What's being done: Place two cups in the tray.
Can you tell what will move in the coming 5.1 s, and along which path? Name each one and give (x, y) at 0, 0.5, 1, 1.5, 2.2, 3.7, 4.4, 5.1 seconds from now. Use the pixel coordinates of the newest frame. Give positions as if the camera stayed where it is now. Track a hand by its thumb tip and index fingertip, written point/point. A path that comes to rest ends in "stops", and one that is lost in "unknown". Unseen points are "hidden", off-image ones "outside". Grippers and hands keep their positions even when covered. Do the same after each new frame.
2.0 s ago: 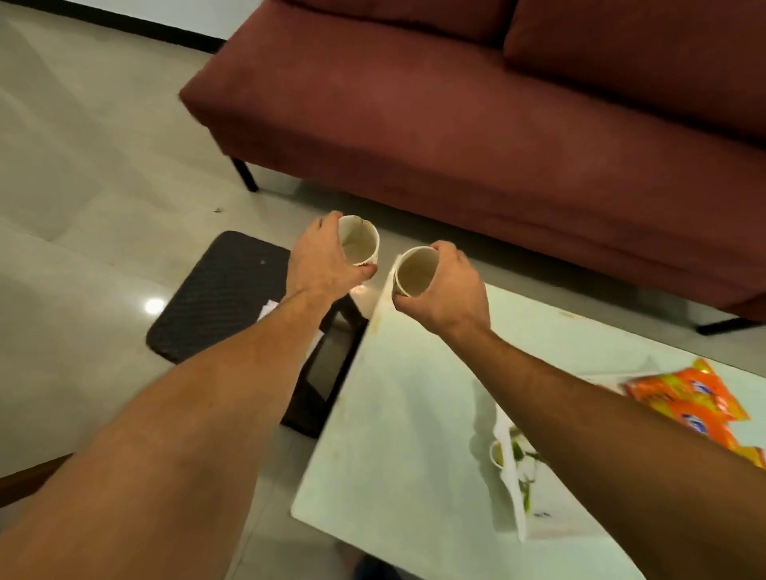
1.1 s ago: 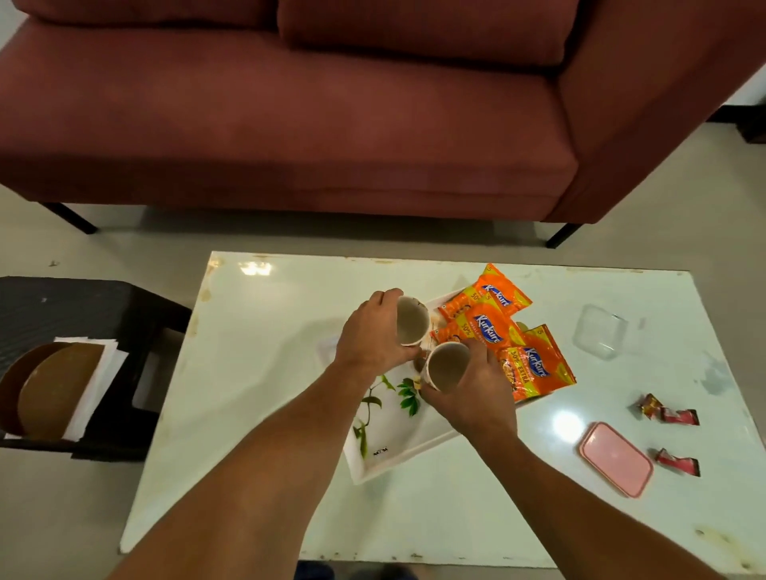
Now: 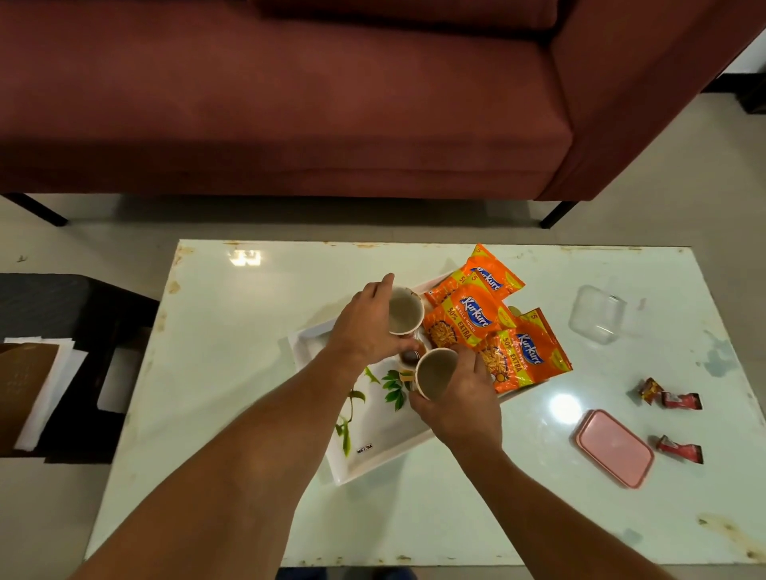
white floral mug: (436, 374) (435, 370) (442, 366) (440, 366) (413, 374) (423, 376) (435, 376) (436, 385)
left hand: (419, 342)/(390, 272) (414, 341)/(386, 277) (411, 338)/(389, 289) (410, 338)/(391, 283) (414, 339)/(397, 280) (423, 330)/(386, 287) (405, 345)/(411, 284) (395, 346)/(412, 277)
right hand: (404, 394)/(453, 347) (402, 380)/(457, 348) (408, 360)/(480, 355) (412, 379)/(470, 354) (398, 392)/(433, 346) (402, 348)/(434, 313) (435, 404)/(440, 345) (439, 420)/(437, 351)

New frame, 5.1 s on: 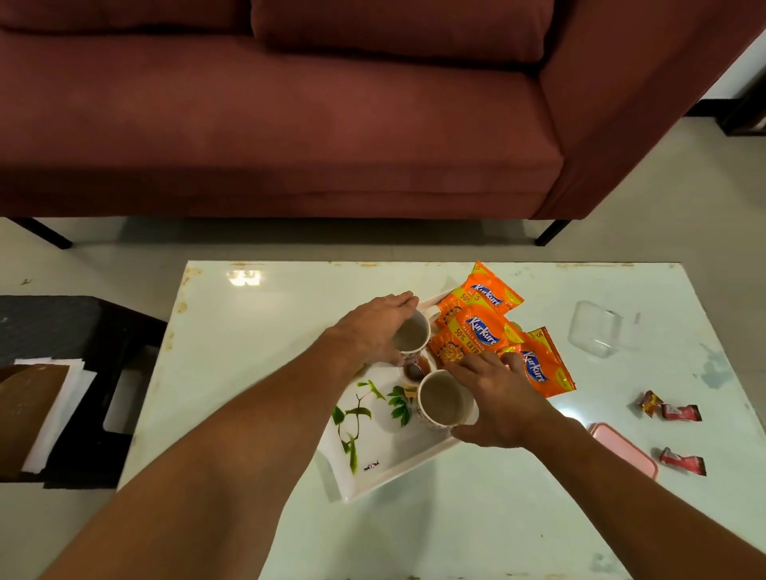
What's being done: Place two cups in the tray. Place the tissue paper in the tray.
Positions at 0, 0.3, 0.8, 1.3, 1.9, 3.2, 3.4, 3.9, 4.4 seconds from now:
brown napkin holder: (26, 416) (26, 416) (26, 416) (8, 393) (192, 323) (341, 386) (339, 389) (340, 392) (342, 396)
stack of white tissues: (62, 410) (62, 410) (62, 410) (62, 410) (62, 410) (62, 410) (62, 410) (62, 410) (48, 401)
left hand: (401, 363)/(416, 295) (338, 323)/(332, 285) outside (8, 412)/outside (207, 344)/(171, 328) (364, 423)/(336, 395) (363, 411)/(328, 389) (29, 387)/(33, 377) outside
right hand: (446, 435)/(442, 367) (393, 361)/(398, 323) (32, 379)/(35, 368) (11, 402)/(18, 389) (137, 320)/(195, 310) (326, 393)/(347, 376) (327, 388)/(354, 371) (115, 376)/(128, 362) (40, 408)/(79, 399)

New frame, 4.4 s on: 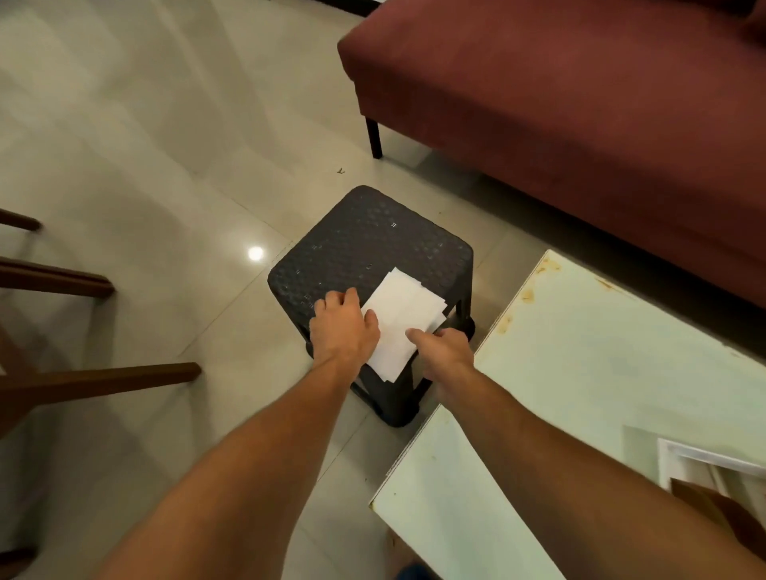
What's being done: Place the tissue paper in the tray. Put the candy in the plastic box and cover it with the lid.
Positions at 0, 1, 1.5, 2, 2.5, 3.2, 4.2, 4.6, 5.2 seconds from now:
stack of white tissues: (400, 318) (420, 331) (538, 344) outside outside outside outside stops
white leaf-print serving tray: (718, 490) (718, 490) (718, 490) (718, 490) (718, 490) (718, 490) (718, 490) (718, 490) (723, 559)
left hand: (369, 307)/(349, 288) (409, 312)/(401, 316) (548, 301)/(537, 317) outside outside (752, 520)/(721, 502) (726, 492)/(686, 480) (638, 497)/(615, 504) (653, 493)/(641, 518)
right hand: (408, 328)/(425, 334) (424, 323)/(439, 315) (531, 322)/(546, 314) outside outside outside outside outside outside

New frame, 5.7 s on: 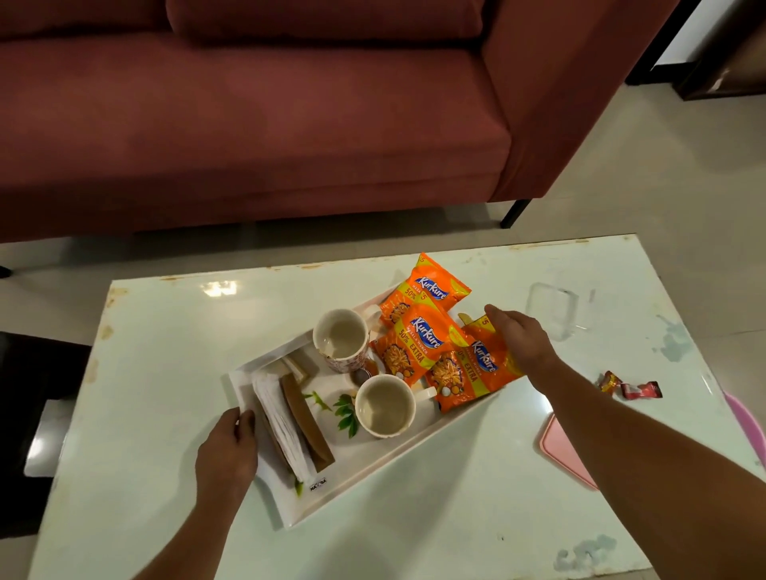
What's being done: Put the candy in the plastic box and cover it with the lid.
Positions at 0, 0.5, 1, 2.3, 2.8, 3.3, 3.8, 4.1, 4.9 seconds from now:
white leaf-print serving tray: (363, 397) (368, 396) (380, 402) (354, 402) stops
red wrapped candy: (642, 390) (642, 390) (642, 390) (642, 390) (642, 390) (642, 390) (628, 365) (601, 373) (581, 305)
left hand: (244, 414)/(250, 433) (243, 409)/(254, 422) (248, 383)/(254, 397) (222, 349)/(224, 351) (514, 317)/(511, 301) (555, 331)/(537, 317) (568, 312)/(537, 305) (568, 307)/(541, 301) (556, 309)/(542, 324)
right hand: (489, 305)/(490, 319) (479, 304)/(469, 328) (509, 341)/(493, 363) (520, 347)/(504, 370) (666, 437)/(660, 414) (646, 408)/(634, 373) (633, 373)/(633, 365) (609, 374)/(608, 368) (598, 298)/(604, 294)

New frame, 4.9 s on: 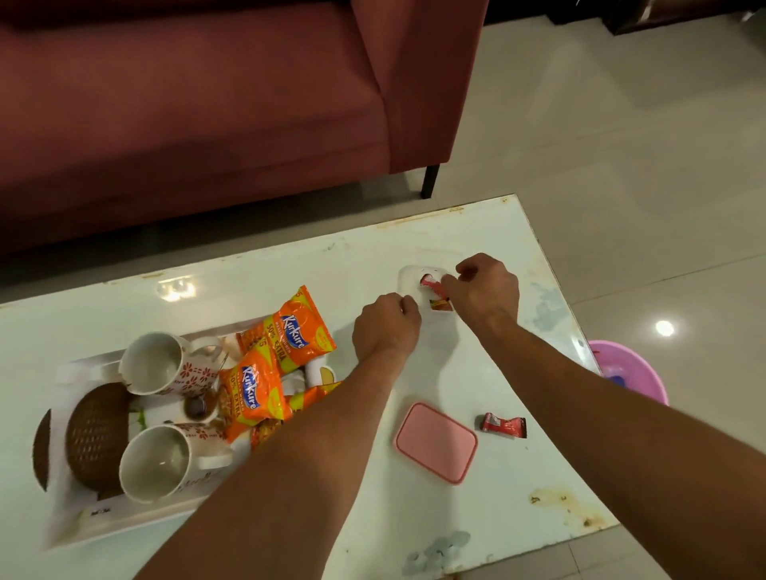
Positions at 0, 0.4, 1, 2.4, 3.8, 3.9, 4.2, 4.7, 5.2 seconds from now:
clear plastic box: (425, 291) (431, 286) (429, 287) (431, 319) (432, 322) (431, 321) (431, 319) (385, 360) (382, 372)
pink plastic lid: (436, 442) (436, 442) (436, 442) (494, 316) (438, 312) (437, 312) (435, 311) (386, 356) (383, 369)
red wrapped candy: (504, 425) (496, 424) (458, 273) (436, 308) hidden hidden hidden hidden hidden
left hand: (404, 293)/(400, 310) (405, 293)/(401, 306) (414, 296)/(408, 299) (430, 333)/(422, 343) (417, 300)/(411, 292) (417, 299)/(412, 292) (417, 299)/(411, 295) (357, 336)/(354, 330) (355, 346)/(343, 338)
right hand: (447, 276)/(459, 269) (490, 438)/(485, 399) (451, 275)/(450, 266) (490, 326)/(500, 319) (418, 321)/(458, 296) (419, 322)/(457, 295) (421, 320)/(453, 291) (409, 344)/(409, 318) (408, 352)/(407, 334)

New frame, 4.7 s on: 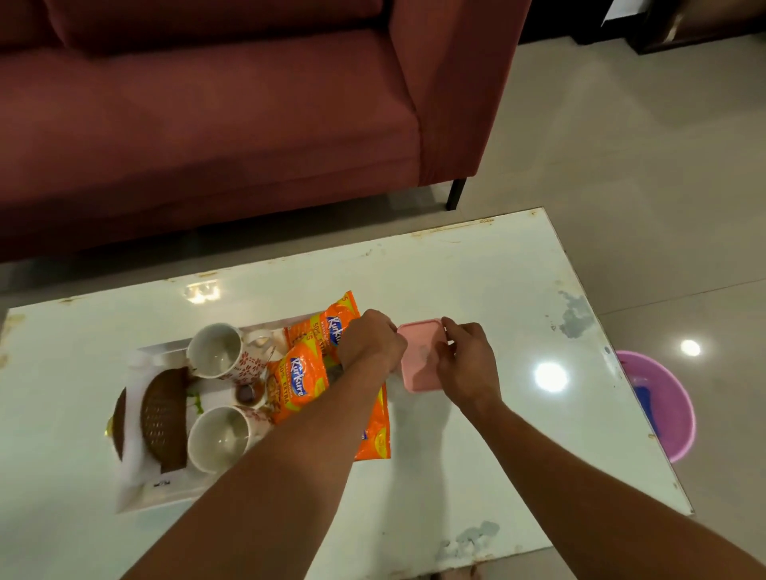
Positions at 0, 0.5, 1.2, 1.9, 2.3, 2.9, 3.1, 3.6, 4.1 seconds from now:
clear plastic box: (421, 358) (418, 368) (414, 369) (414, 369) (414, 369) (414, 369) (414, 369) (406, 369) (402, 370)
pink plastic lid: (423, 354) (419, 366) (416, 366) (416, 366) (416, 366) (416, 366) (416, 366) (406, 365) (402, 366)
left hand: (395, 335)/(391, 330) (392, 345)/(380, 337) (350, 299)/(352, 303) (88, 438)/(103, 435) (111, 434)/(115, 425) (109, 431)/(112, 428) (108, 436)/(110, 430) stops
right hand: (443, 343)/(443, 320) (442, 351)/(440, 335) (440, 345)/(452, 325) (349, 365)/(371, 369) (350, 363)/(366, 366) (356, 364)/(366, 369) (362, 364)/(371, 369) (399, 362)/(433, 344) (398, 365)/(431, 345)

